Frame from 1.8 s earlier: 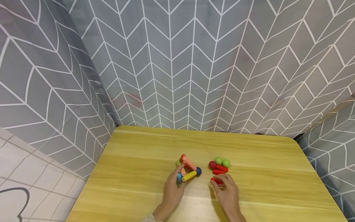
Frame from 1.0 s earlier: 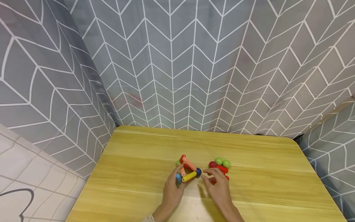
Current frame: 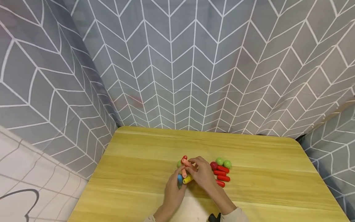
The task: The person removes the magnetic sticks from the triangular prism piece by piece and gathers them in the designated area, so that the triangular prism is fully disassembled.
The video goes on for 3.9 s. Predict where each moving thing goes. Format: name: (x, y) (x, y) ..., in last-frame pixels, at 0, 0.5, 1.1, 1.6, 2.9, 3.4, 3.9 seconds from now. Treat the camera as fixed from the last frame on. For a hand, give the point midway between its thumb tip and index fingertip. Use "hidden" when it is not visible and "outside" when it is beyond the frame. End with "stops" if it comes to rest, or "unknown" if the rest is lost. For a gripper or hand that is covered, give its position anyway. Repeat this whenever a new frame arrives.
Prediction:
long pink magnetic stick: (188, 164) (191, 164) (202, 164) (210, 172) (210, 180) stops
right hand: (185, 166) (188, 165) (198, 167) (206, 173) (202, 179) stops

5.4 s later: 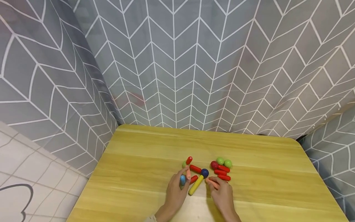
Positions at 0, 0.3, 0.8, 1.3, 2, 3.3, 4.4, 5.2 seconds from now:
long pink magnetic stick: (212, 184) (214, 184) (225, 184) (224, 189) stops
long yellow magnetic stick: (196, 185) (196, 185) (196, 185) (196, 185) (196, 185) (193, 195) (189, 198) (190, 199)
right hand: (206, 181) (207, 182) (222, 181) (223, 188) (226, 187) (219, 185) (192, 191) (194, 190)

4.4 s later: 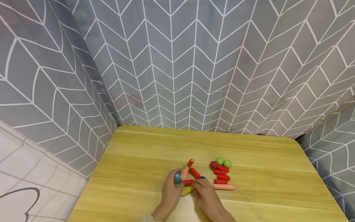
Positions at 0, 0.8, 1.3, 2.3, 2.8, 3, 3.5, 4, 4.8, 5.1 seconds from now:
long yellow magnetic stick: (188, 190) (188, 191) (187, 192) (190, 186) (192, 183) (193, 181) (191, 183) (193, 183) (218, 184) (224, 190)
right hand: (191, 191) (193, 189) (193, 190) (191, 187) (190, 186) (190, 185) (189, 186) (191, 187) (219, 184) (224, 190)

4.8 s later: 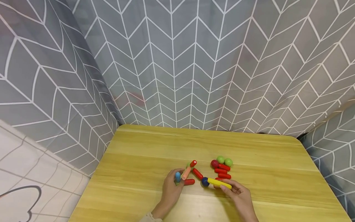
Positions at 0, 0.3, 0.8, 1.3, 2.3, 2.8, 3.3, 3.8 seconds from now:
long yellow magnetic stick: (219, 183) (225, 189) (227, 191) stops
left hand: (184, 175) (184, 175) (185, 175) (185, 175) (187, 182) (188, 185) stops
right hand: (220, 184) (225, 189) (228, 191) (229, 190) (229, 190) (214, 180) (202, 182) (200, 184)

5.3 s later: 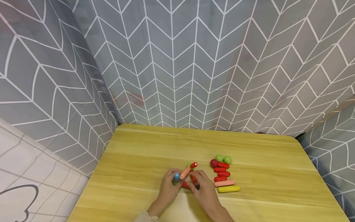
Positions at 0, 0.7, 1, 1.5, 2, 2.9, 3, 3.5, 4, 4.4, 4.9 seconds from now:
long pink magnetic stick: (185, 173) (188, 175) (194, 173) (196, 173) (198, 173) (199, 174) (199, 173) (198, 176) (199, 177) (202, 179) (220, 184)
right hand: (186, 180) (184, 177) (190, 175) (190, 172) (193, 172) (194, 172) (194, 172) (194, 174) (194, 175) (199, 177) (217, 182)

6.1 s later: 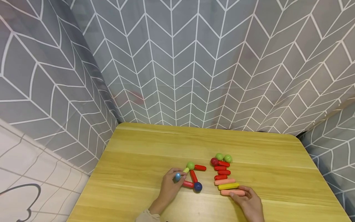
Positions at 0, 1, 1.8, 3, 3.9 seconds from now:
magnetic stick-and-ball structure: (188, 177) (188, 180) (188, 184) stops
short red magnetic stick: (200, 168) (201, 172) (203, 179) (201, 179) (201, 176)
right hand: (233, 190) (232, 192) (212, 184) (199, 179) (194, 174)

